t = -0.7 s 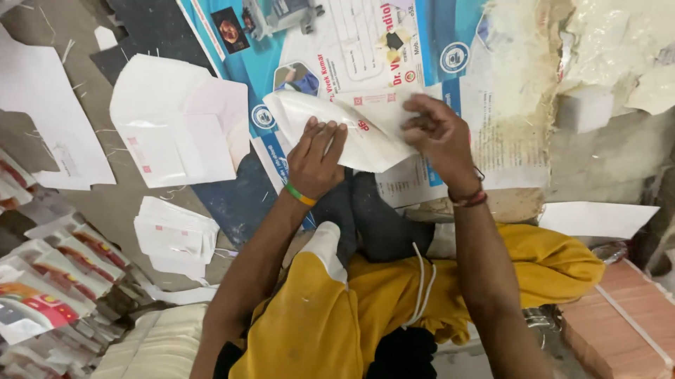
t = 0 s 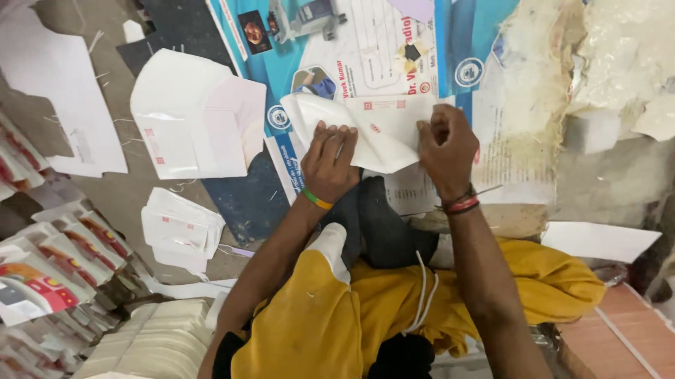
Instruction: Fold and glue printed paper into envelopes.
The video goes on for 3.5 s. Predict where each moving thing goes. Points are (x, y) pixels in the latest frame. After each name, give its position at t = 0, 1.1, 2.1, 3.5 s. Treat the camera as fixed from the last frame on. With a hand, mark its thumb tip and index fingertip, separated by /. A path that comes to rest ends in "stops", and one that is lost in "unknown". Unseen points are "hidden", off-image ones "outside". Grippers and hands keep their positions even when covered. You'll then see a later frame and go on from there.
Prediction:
white envelope papers with red print: (365, 131) (355, 137) (354, 122) (344, 127)
left hand: (345, 152)/(351, 130) (335, 157)/(341, 134) (331, 158)/(333, 136) (335, 151)/(325, 136)
right hand: (413, 133)/(423, 110) (406, 133)/(412, 111) (387, 130)/(403, 102) (389, 125)/(399, 103)

